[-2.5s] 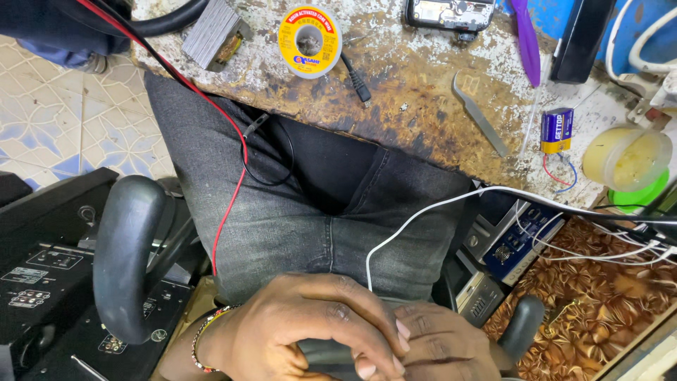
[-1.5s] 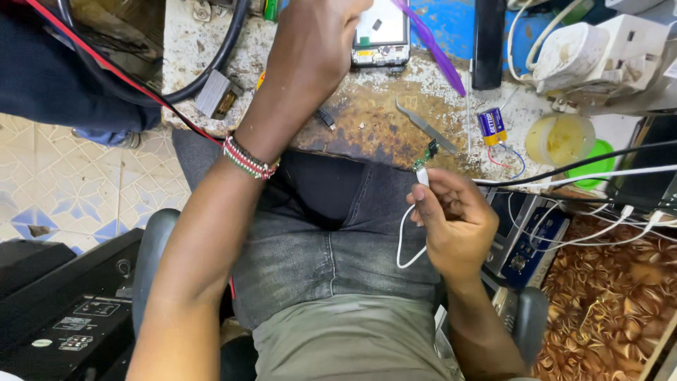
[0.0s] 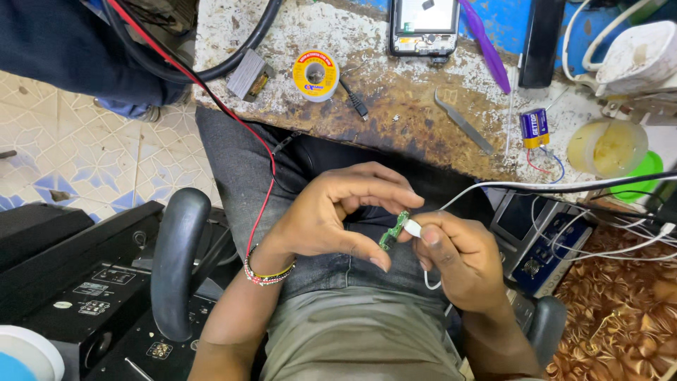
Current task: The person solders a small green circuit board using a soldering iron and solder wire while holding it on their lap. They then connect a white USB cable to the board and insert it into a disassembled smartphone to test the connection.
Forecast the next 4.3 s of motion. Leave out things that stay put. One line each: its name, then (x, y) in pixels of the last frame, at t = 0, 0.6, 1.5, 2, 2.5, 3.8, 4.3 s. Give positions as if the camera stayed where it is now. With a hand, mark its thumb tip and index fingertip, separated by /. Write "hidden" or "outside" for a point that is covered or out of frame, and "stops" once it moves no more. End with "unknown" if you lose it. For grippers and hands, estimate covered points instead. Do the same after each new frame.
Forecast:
small green circuit board: (395, 230) (389, 252) (327, 229) (318, 229) (350, 251) (372, 267) (372, 265)
white USB cable: (453, 201) (423, 201) (385, 225) stops
left hand: (386, 265)/(412, 202) (384, 288)/(403, 227) (311, 264)/(343, 203) (312, 268)/(333, 197) (336, 294)/(369, 217) (368, 306)/(373, 233) (368, 302)/(372, 231)
right hand: (429, 229)/(402, 238) (400, 250)/(415, 237) (438, 44)/(434, 37) (434, 16)/(431, 17) (386, 239)/(389, 222) (394, 251)/(386, 242) (392, 245)/(389, 248)

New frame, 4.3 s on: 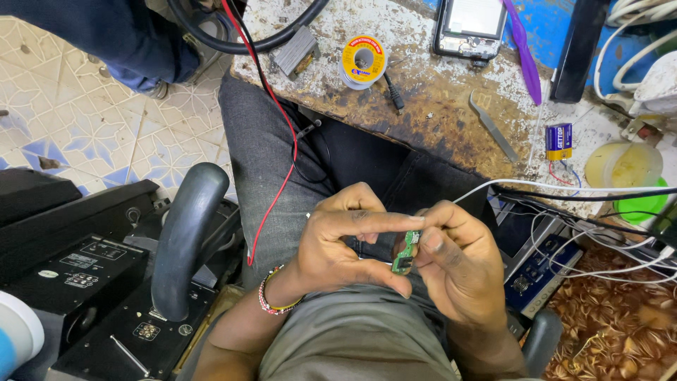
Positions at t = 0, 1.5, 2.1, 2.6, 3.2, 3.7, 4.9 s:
small green circuit board: (406, 252) (406, 248) (406, 252) (404, 250) (396, 230) (398, 235) (412, 250)
left hand: (400, 287)/(411, 218) (402, 282)/(409, 214) (402, 287)/(414, 218) (393, 282)/(417, 219) (369, 240)/(423, 221) (379, 248)/(423, 221) (411, 283)/(417, 217)
right hand: (431, 233)/(422, 237) (429, 226)/(413, 232) (432, 237)/(415, 233) (431, 242)/(417, 236) (409, 228)/(432, 226) (410, 236)/(433, 231) (442, 238)/(408, 233)

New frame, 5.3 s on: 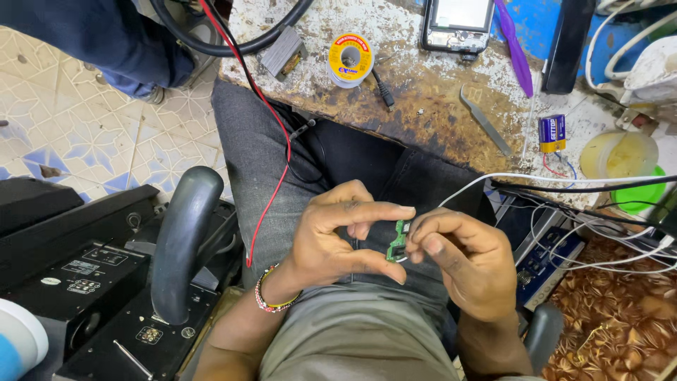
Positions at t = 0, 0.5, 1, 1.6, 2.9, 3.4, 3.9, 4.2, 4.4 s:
small green circuit board: (398, 241) (409, 236) (520, 19) outside (508, 1) outside (550, 8) (552, 52) (535, 110)
opened Tecno smartphone with white battery: (459, 14) (459, 14) outside outside outside outside outside (475, 32) (440, 69)
left hand: (396, 276)/(402, 208) (409, 270)/(417, 204) outside outside outside outside (486, 4)/(463, 7) (487, 49)/(490, 42) (454, 105)/(469, 78)
right hand: (429, 240)/(418, 242) (420, 251)/(412, 242) (514, 41)/(515, 43) (517, 11)/(519, 16) (502, 16)/(499, 19) (510, 7)/(509, 8) (544, 23)/(542, 19) (544, 69)/(545, 61) (533, 131)/(537, 123)

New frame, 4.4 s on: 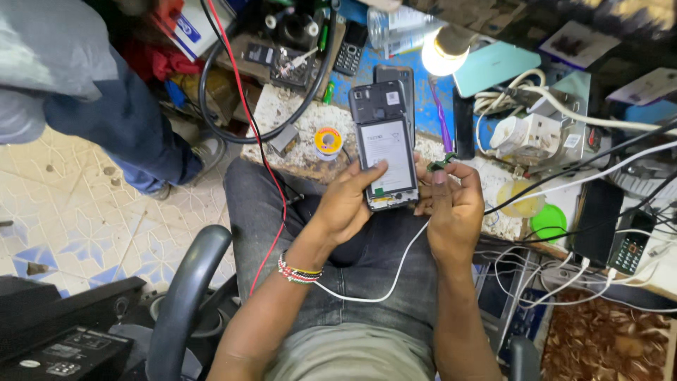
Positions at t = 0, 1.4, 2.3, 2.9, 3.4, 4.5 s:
small green circuit board: (441, 163) (380, 277) (369, 261) (373, 265) (379, 266) (378, 254)
opened Tecno smartphone with white battery: (384, 146) (321, 202) (324, 205) (327, 206) (332, 202) (332, 200)
left hand: (393, 161)/(399, 148) (336, 237)/(346, 198) (342, 252)/(351, 206) (350, 261)/(354, 211) (358, 269)/(360, 216) (362, 263)/(371, 219)
right hand: (443, 174)/(445, 171) (393, 278)/(396, 275) (388, 271)/(383, 263) (384, 277)/(385, 267) (393, 277)/(391, 266) (396, 270)/(406, 242)

